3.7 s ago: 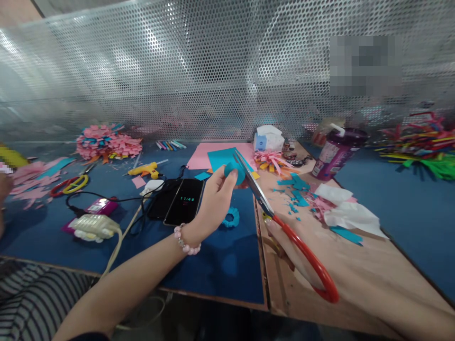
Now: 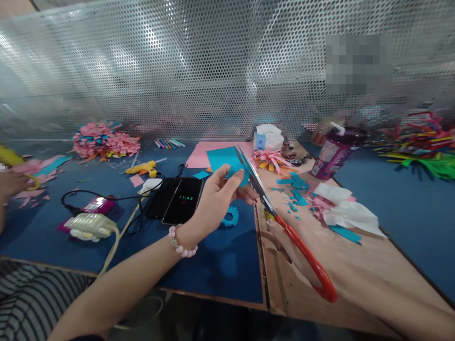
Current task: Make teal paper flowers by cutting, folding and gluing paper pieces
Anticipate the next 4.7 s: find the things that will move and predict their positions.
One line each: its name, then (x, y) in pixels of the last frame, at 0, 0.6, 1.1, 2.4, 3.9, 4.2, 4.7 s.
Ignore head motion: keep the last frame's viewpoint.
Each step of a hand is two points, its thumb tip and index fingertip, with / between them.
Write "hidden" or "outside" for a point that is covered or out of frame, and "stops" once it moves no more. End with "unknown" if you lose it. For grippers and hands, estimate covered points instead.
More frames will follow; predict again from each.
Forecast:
left hand: (245, 171)/(242, 178) (243, 171)/(241, 179) (241, 171)/(240, 178) (240, 171)/(234, 177) (241, 171)/(237, 177) (240, 171)/(236, 176) (240, 171)/(234, 173)

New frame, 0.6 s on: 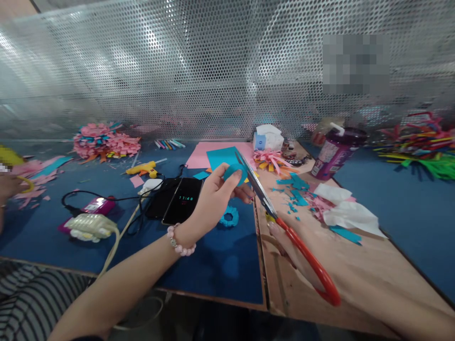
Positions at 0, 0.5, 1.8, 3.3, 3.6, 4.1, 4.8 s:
left hand: (243, 172)/(240, 180) (241, 172)/(239, 179) (240, 171)/(234, 178) (241, 172)/(236, 178) (240, 172)/(236, 176) (240, 172)/(233, 173) (240, 168)/(238, 175)
right hand: (263, 230)/(258, 221) (265, 229)/(261, 225) (266, 221)/(262, 220) unknown

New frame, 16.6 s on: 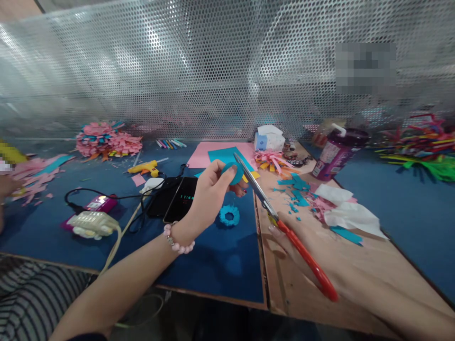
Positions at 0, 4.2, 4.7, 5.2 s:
red and yellow handled scissors: (277, 222) (310, 230) (240, 167) (234, 159)
small round teal paper piece: (232, 173) (201, 157) (195, 161) (205, 167)
left hand: (237, 168)/(233, 176) (209, 154)/(207, 156) (199, 159)/(206, 157) (204, 175)/(206, 171)
right hand: (269, 223)/(277, 235) (305, 209)/(290, 255) (234, 169)/(245, 171) (237, 160)/(236, 158)

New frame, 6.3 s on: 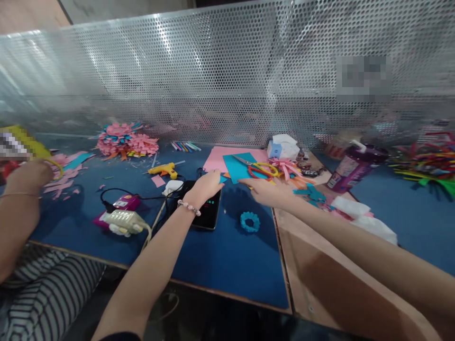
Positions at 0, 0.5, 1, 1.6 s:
teal fringed paper flower ring: (250, 222) (250, 223) (222, 188) (229, 185)
left hand: (224, 184)/(222, 178) (252, 220)/(242, 218) (223, 188)/(222, 185) (226, 187)/(223, 183)
right hand: (253, 190)/(236, 184) (254, 196)/(236, 191) (236, 204)/(222, 199) (248, 218)/(234, 204)

